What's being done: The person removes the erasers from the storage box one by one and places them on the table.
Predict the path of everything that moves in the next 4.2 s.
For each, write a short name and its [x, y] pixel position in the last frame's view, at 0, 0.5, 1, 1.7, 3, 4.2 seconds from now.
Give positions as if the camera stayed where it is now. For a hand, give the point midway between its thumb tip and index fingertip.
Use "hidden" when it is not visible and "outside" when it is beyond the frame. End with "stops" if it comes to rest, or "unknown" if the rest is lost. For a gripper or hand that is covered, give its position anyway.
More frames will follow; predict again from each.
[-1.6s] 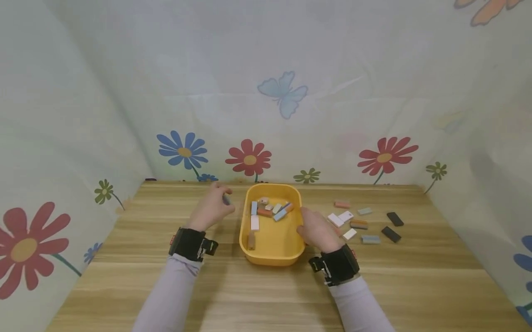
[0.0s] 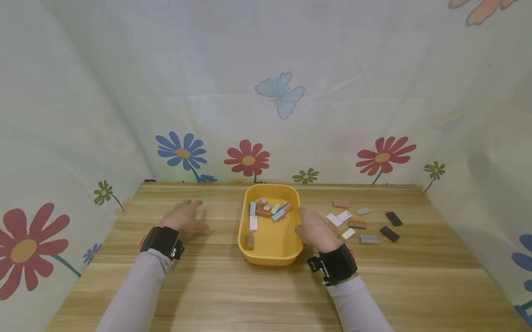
tan brown eraser: [249, 241] [249, 241] [249, 241] [249, 248] [234, 212] [206, 222]
left hand: [212, 212] [238, 202] [266, 222] [259, 242] [244, 211] [217, 222]

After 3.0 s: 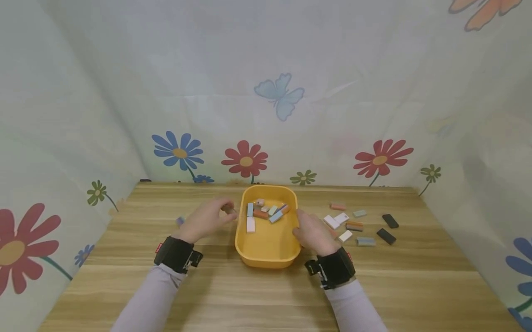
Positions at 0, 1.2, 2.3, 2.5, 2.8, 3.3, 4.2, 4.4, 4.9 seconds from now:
tan brown eraser: [232, 213] [203, 223] stops
long light blue eraser: [276, 217] [276, 217] [276, 217] [276, 217] hidden hidden [220, 204] [184, 213] [147, 233]
left hand: [242, 213] [214, 223] [276, 211] [285, 213] [290, 213] [286, 212] [229, 204] [197, 215] [158, 233]

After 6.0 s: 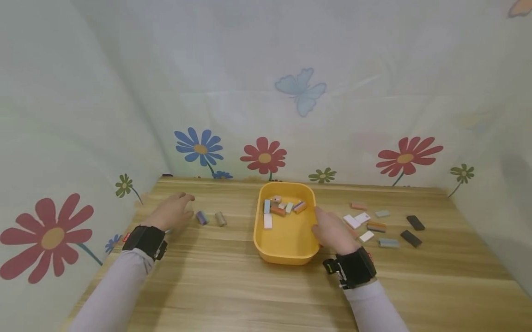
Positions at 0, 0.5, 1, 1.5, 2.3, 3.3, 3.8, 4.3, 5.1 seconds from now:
wide pinkish white eraser: [268, 220] [268, 220] [268, 220] hidden hidden [275, 208] [229, 202] [191, 218] [193, 227]
left hand: [201, 204] [235, 199] [273, 210] [282, 220] [278, 223] [282, 208] [239, 202] [201, 216] [208, 225]

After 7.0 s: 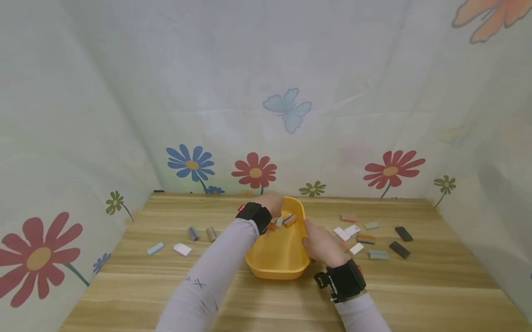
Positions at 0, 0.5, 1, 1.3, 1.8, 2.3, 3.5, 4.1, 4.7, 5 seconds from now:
left hand: [281, 212] [281, 210] [279, 216] [278, 219] [279, 217] [265, 200] [221, 241] [225, 241] [237, 227] [258, 227]

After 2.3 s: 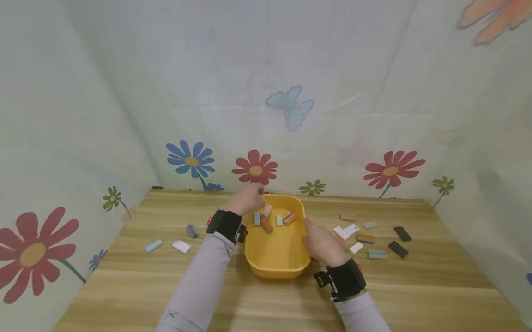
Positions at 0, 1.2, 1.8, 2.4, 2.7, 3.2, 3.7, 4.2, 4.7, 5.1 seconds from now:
left hand: [266, 198] [221, 239] [225, 239] [238, 225] [259, 225] [276, 218] [274, 221] [276, 222] stops

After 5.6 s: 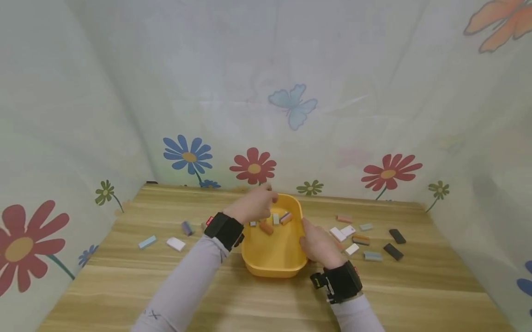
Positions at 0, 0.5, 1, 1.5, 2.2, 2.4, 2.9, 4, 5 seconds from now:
left hand: [276, 208] [237, 217] [202, 219] [178, 219] [177, 219] [174, 213] [184, 203] [278, 222] [276, 227]

